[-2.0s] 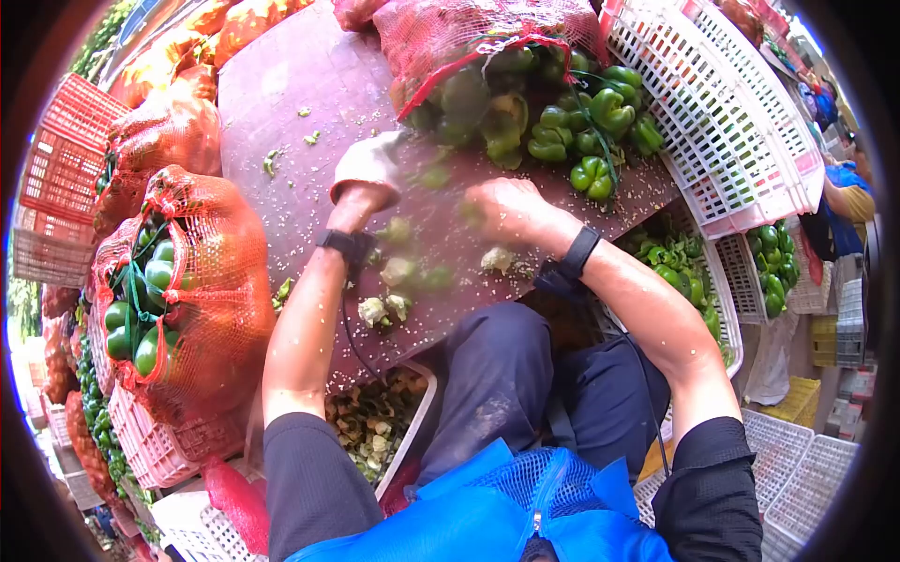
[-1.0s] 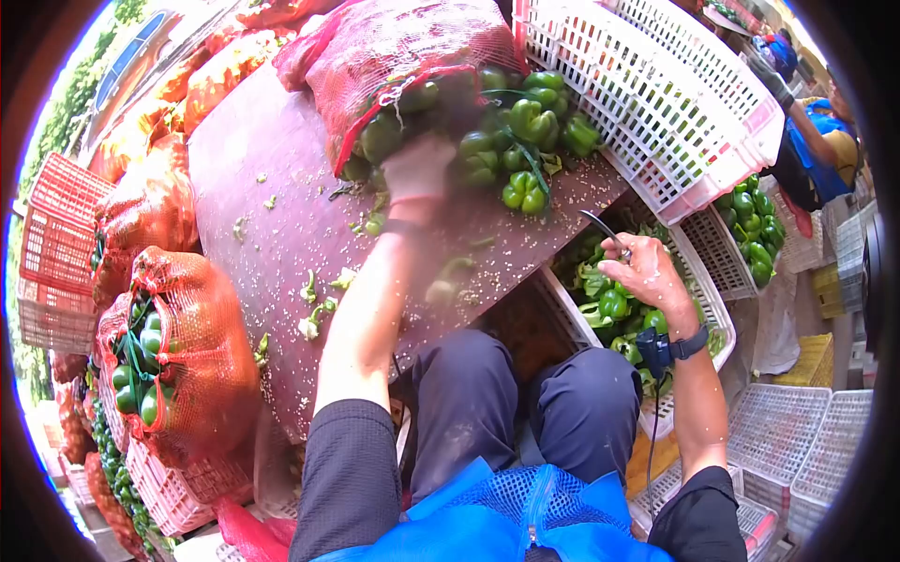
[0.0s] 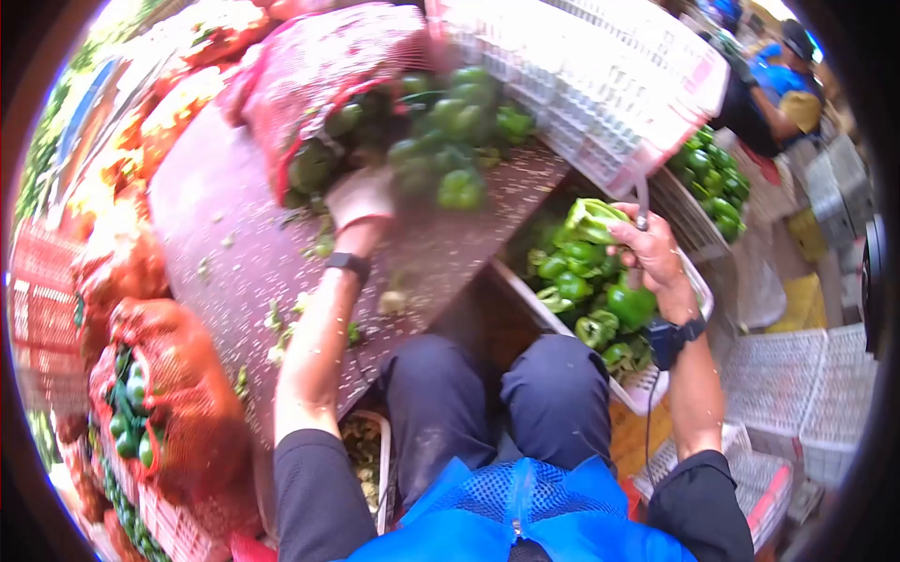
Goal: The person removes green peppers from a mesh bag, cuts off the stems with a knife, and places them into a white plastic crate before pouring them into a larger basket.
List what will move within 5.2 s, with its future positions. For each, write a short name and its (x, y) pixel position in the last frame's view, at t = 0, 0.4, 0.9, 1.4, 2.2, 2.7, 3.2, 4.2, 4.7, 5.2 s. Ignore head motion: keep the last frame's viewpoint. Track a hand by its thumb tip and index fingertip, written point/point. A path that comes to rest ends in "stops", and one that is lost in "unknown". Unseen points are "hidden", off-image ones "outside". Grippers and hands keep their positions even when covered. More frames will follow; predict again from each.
curved knife: (643, 208) (667, 228) (510, 186) (577, 195) (585, 240) (594, 232) (697, 221) (685, 299) (471, 198) (460, 173)
pale green pepper half: (596, 222) (625, 241) hidden hidden hidden hidden hidden hidden hidden hidden
long green pepper: hidden hidden (430, 211) (513, 238) (551, 257) (570, 231) (609, 284) hidden hidden hidden
pepper stem core: hidden hidden hidden hidden hidden hidden (665, 233) (665, 312) (590, 306) (480, 297)
left hand: (380, 173)/(373, 174) (373, 173)/(380, 174) (383, 222)/(393, 212) (484, 195)/(490, 196) (527, 269)/(522, 249) (564, 242)/(552, 220) (612, 262)/(610, 238) (482, 234)/(483, 216) (417, 251)/(416, 245) (349, 262)/(354, 252)
right hand: (609, 227)/(607, 213) (636, 248)/(638, 232) (519, 194)/(498, 211) (542, 250)/(533, 200) (571, 258)/(567, 223) (578, 234)/(582, 213) (665, 241)/(665, 225) (662, 318)/(659, 292) (472, 239)/(457, 200) (467, 212)/(466, 167)

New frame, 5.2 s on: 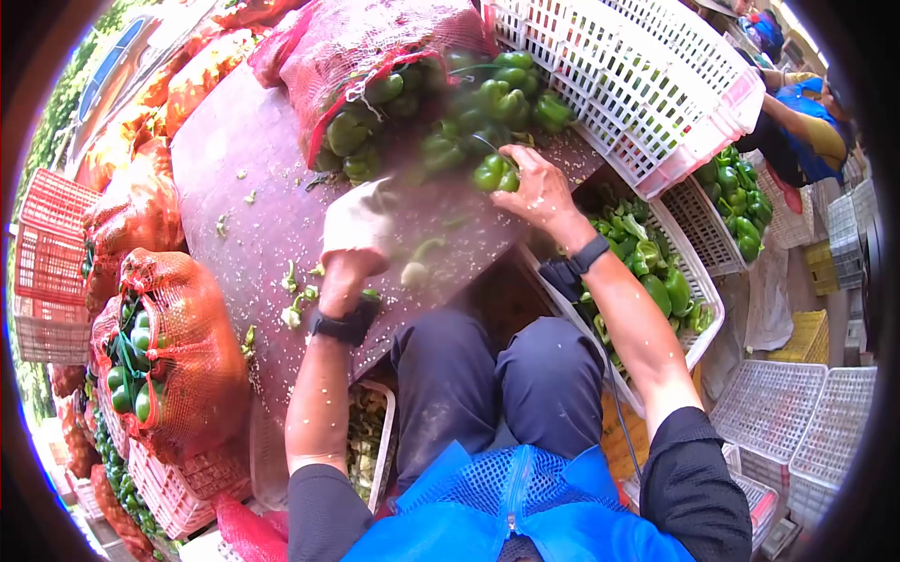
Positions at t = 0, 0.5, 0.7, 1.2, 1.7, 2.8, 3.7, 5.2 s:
curved knife: (498, 153) (535, 181) (569, 171) (564, 232) (599, 203) (628, 205) (704, 314) (649, 245)
green string: (519, 142) (519, 142) (511, 142) (538, 126) (569, 153) (544, 140) (518, 143) (518, 143)
pepper stem core: (509, 277) (385, 251) (385, 251) hidden hidden hidden hidden hidden
round green bell pepper: (495, 174) (495, 188) (490, 185) (537, 195) (563, 224) (573, 211) (605, 241) hidden
green pepper piece: hidden hidden hidden hidden hidden hidden (692, 309) (625, 252)
left hand: (377, 228)/(382, 220) (497, 183)/(505, 182) (509, 193)/(500, 178) (550, 217)/(543, 207) (570, 215)/(563, 200) (548, 179)/(546, 172) (616, 229)/(609, 231) (618, 236)/(613, 220)
right hand: (501, 192)/(505, 148) (520, 211)/(530, 170) (556, 196)/(556, 195) (567, 248)/(566, 243) (574, 250)/(575, 213) (587, 227)/(589, 215) (686, 310)/(699, 299) (617, 273)/(626, 266)

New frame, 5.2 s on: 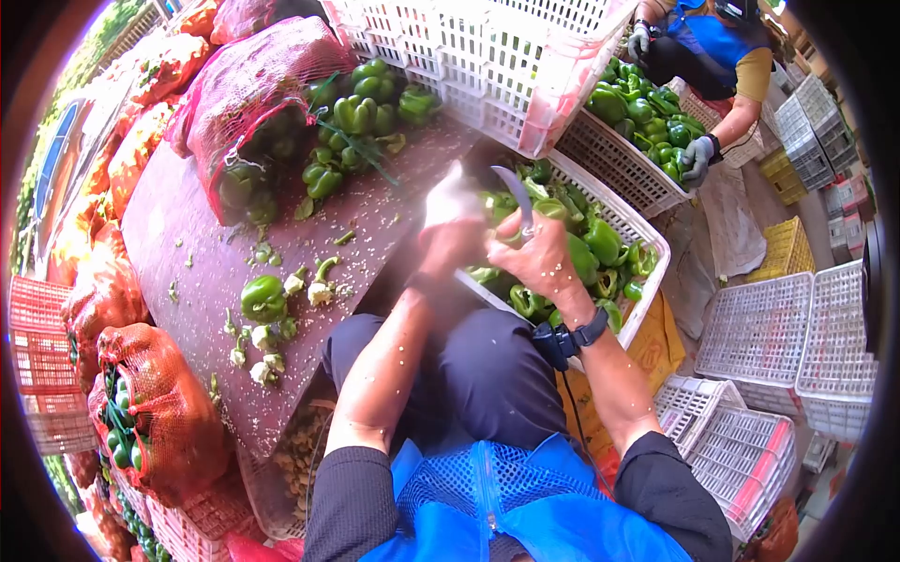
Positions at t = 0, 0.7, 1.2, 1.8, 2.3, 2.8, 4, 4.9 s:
curved knife: (522, 202) (398, 164) (348, 151) (313, 125) (289, 144) (271, 160) (326, 225) (354, 189)
green string: (360, 150) hidden hidden (292, 160) (271, 174) (251, 188) hidden hidden
left hand: (494, 203)/(486, 190) (402, 188)/(396, 167) (301, 131)/(307, 129) (257, 138)/(260, 140) (296, 122)/(295, 106) (250, 156)/(249, 149) (256, 489)/(256, 478) (286, 254)/(289, 230)
right hand: (491, 242)/(502, 232) (411, 202)/(409, 181) (360, 193)/(358, 187) (330, 152)/(335, 156) (280, 134)/(281, 136) (292, 185)/(294, 192) (361, 219)/(352, 208) (519, 207)/(519, 199)

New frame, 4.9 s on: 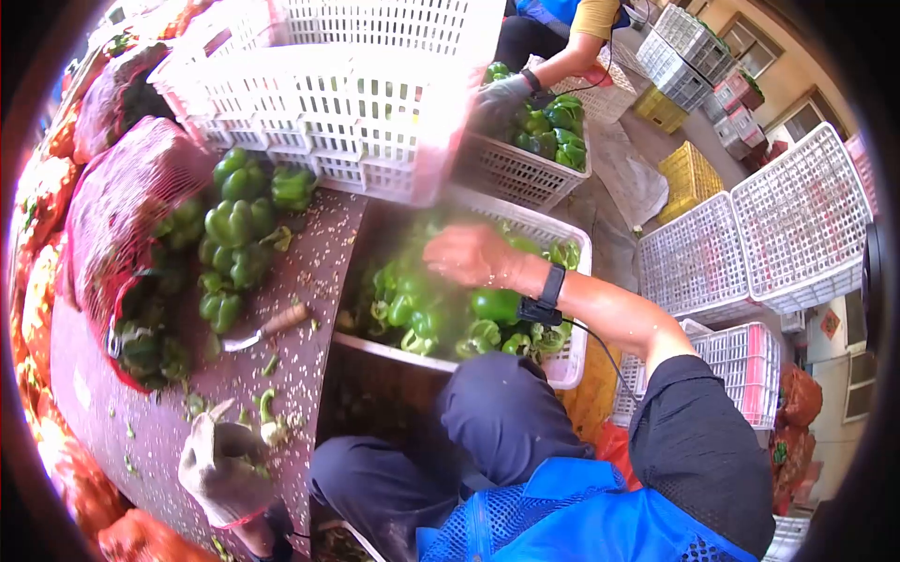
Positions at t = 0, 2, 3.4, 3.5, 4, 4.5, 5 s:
white crate of reject peppers: (337, 91) (352, 31) (345, 95) (345, 99) (345, 86) (326, 77) (331, 80)
dark green bell pepper: hidden hidden (539, 117) (539, 117) (568, 65) outside hidden
left hand: (230, 432)/(220, 408) outside (444, 66)/(434, 57) (441, 72)/(432, 62) (453, 69)/(444, 60) (454, 66)/(446, 62) (452, 78)/(441, 72)
right hand: (438, 268)/(434, 259) (818, 280)/(807, 273) (562, 142)/(552, 141) (559, 121)/(547, 134) (574, 62)/(553, 70) outside (647, 102)/(640, 111)

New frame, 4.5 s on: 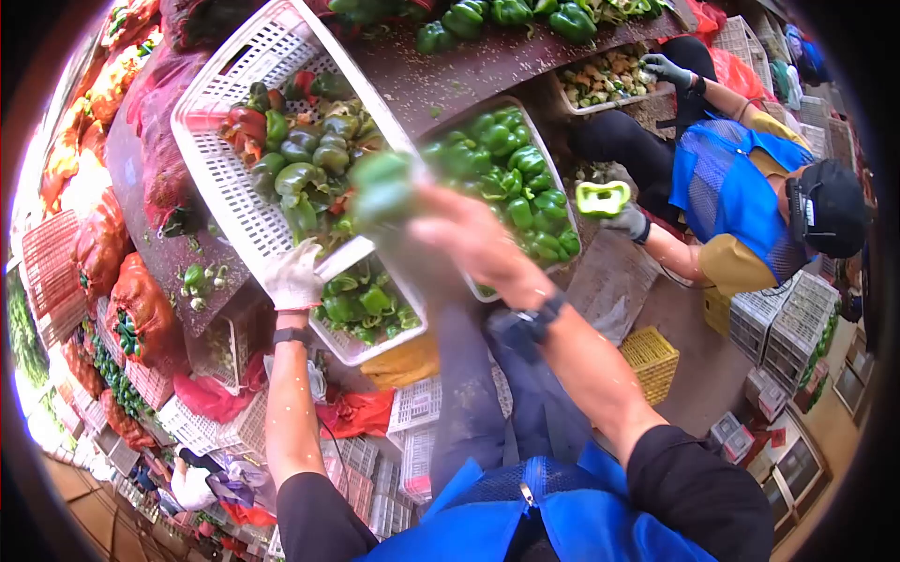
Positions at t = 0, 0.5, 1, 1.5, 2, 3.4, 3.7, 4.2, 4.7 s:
left hand: (311, 262)/(318, 248) (310, 264)/(316, 248) (316, 264)/(320, 248) (313, 262)/(317, 246) (313, 264)/(318, 246) (312, 264)/(316, 249) (318, 262)/(317, 244) (322, 457)/(315, 443) (381, 495)/(379, 486)
right hand: (416, 233)/(407, 194) (528, 350)/(530, 341) (515, 367)/(517, 359) (522, 367)/(521, 357) unknown

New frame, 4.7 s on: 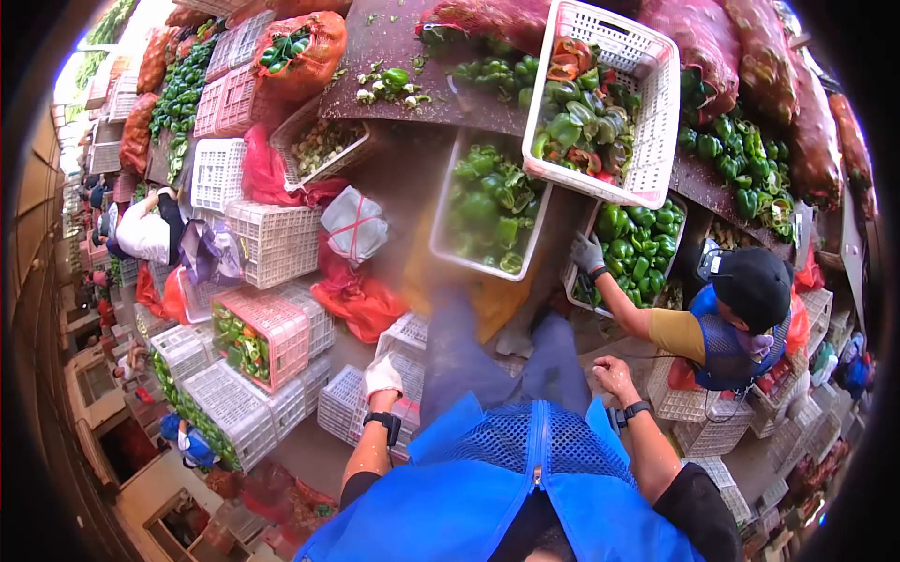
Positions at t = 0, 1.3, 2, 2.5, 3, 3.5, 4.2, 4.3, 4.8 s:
curved knife: (456, 90) (456, 90) (456, 90) (456, 91) (409, 117) (441, 150) (439, 159) (444, 169) (463, 153)
large green bell pepper: (395, 80) (395, 80) (395, 80) (402, 89) (396, 124) (438, 143) (449, 129) (448, 128) (451, 143)
left hand: (389, 363)/(390, 356) (294, 186)/(292, 198) (376, 68)/(391, 57) (398, 85)/(410, 85) (395, 128)/(403, 123) (453, 113)/(468, 126) (446, 95)/(464, 109) (444, 91)/(462, 110) (460, 101)/(474, 119)
right hand: (594, 368)/(595, 361) (349, 280)/(349, 284) (451, 107)/(459, 93) (459, 104)/(464, 97) (396, 137)/(412, 113) (425, 150)/(440, 145) (435, 165)/(441, 168) (439, 174)/(439, 177) (440, 152)/(463, 146)

